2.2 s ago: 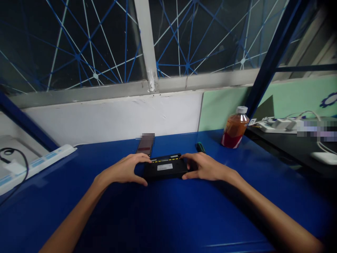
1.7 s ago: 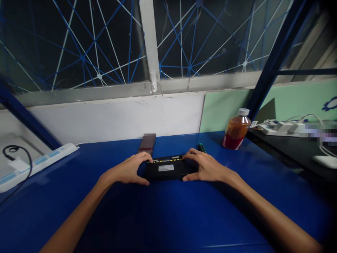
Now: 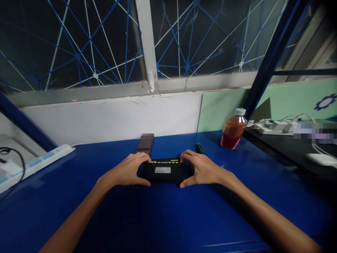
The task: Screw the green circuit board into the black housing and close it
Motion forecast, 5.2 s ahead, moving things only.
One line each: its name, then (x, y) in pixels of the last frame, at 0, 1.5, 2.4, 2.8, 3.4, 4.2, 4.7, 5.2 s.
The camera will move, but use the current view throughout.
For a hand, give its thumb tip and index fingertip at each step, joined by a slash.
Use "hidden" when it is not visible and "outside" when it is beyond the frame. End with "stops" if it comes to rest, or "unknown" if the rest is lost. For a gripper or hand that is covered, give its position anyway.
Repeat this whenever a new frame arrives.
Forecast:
left hand: (149, 186)/(151, 165) (148, 188)/(153, 166) (151, 185)/(155, 163) (153, 185)/(158, 164) (155, 181)/(160, 163) (154, 183)/(159, 163) (157, 183)/(161, 162) (160, 180)/(161, 162)
right hand: (183, 189)/(182, 163) (183, 187)/(179, 161) (182, 185)/(180, 161) (181, 185)/(180, 161) (180, 182)/(179, 161) stops

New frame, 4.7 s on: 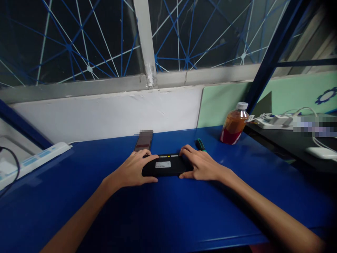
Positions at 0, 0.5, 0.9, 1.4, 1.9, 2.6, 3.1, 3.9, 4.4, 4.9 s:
left hand: (156, 179)/(160, 158) (160, 176)/(160, 158) (160, 176)/(161, 158) (158, 178)/(159, 159) (158, 177)/(160, 159) (157, 180)/(161, 160) (162, 181)/(163, 162) (164, 179)/(165, 164) (165, 181)/(163, 164) (167, 182)/(166, 164)
right hand: (181, 177)/(181, 157) (181, 176)/(181, 157) (181, 176)/(181, 157) (182, 179)/(182, 159) (181, 178)/(180, 157) (179, 180)/(175, 157) (178, 181)/(175, 157) (177, 180)/(173, 157) (179, 180)/(175, 159) (173, 186)/(173, 159)

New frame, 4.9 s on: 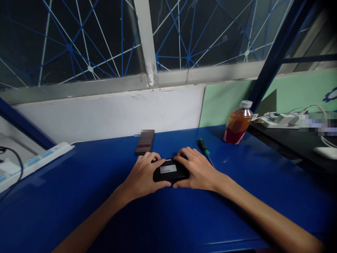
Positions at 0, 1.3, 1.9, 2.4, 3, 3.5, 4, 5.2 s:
left hand: (169, 183)/(168, 164) (169, 185)/(169, 165) (169, 191)/(170, 165) (167, 191)/(170, 163) (167, 190)/(171, 164) (167, 186)/(171, 164) (165, 184)/(170, 164) (155, 188)/(160, 163)
right hand: (175, 188)/(175, 160) (176, 186)/(176, 164) (177, 187)/(177, 165) (177, 187)/(177, 164) (177, 189)/(177, 165) (176, 185)/(176, 162) (176, 189)/(175, 160) (188, 186)/(184, 159)

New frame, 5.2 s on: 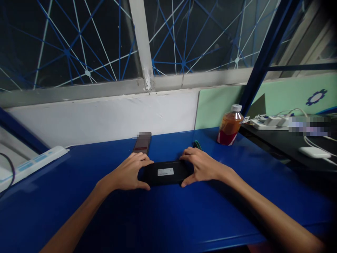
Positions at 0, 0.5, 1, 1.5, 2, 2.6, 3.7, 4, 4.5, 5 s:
green and black screwdriver: (198, 145) (198, 145) (198, 145) (200, 148) (202, 140) (197, 142) (192, 142) stops
left hand: (152, 190)/(156, 165) (147, 188)/(154, 162) (151, 185)/(155, 159) (158, 182)/(162, 162) (180, 186)/(179, 160) (183, 180)/(180, 159) (181, 170)/(182, 170) (180, 168)/(181, 170) (179, 166)/(181, 165) (179, 167)/(179, 166)
right hand: (184, 187)/(180, 161) (184, 188)/(179, 158) (182, 183)/(177, 155) (194, 148)/(200, 144) (200, 134)/(199, 132) (194, 139)/(196, 133) (194, 136)/(197, 134) (193, 137)/(197, 132) (195, 137)/(200, 132) (194, 137)/(200, 134)

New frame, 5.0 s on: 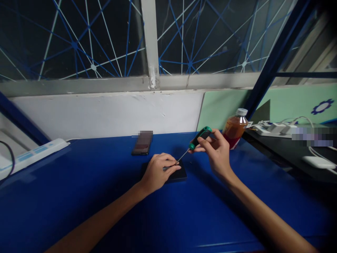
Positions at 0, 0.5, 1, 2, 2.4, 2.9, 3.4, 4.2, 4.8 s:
black housing with white label: (165, 172) (164, 170) (165, 163) (167, 164) stops
green and black screwdriver: (197, 141) (207, 137) (213, 132) (215, 135) stops
left hand: (180, 167)/(181, 166) (184, 185)/(182, 159) (179, 173)/(178, 149) (181, 176)/(179, 150) stops
right hand: (199, 138)/(204, 135) (209, 132)/(213, 131) (216, 128)/(223, 125) (219, 130)/(221, 122) stops

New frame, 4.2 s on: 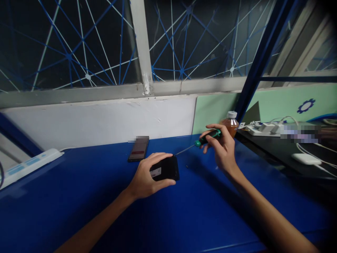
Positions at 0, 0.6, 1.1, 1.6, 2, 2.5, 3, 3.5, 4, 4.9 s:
left hand: (175, 182)/(174, 157) (175, 183)/(174, 158) (175, 180)/(173, 156) (175, 181)/(173, 156) (174, 180)/(172, 156) (174, 180)/(173, 156) (174, 181)/(173, 157) (174, 180)/(173, 157) (174, 180)/(173, 159) (172, 178)/(161, 175)
right hand: (207, 135)/(209, 129) (208, 134)/(210, 127) (211, 134)/(211, 128) (206, 135)/(209, 131) (205, 134)/(208, 130) (205, 135)/(207, 130) (203, 136)/(205, 130) (199, 138)/(206, 128) stops

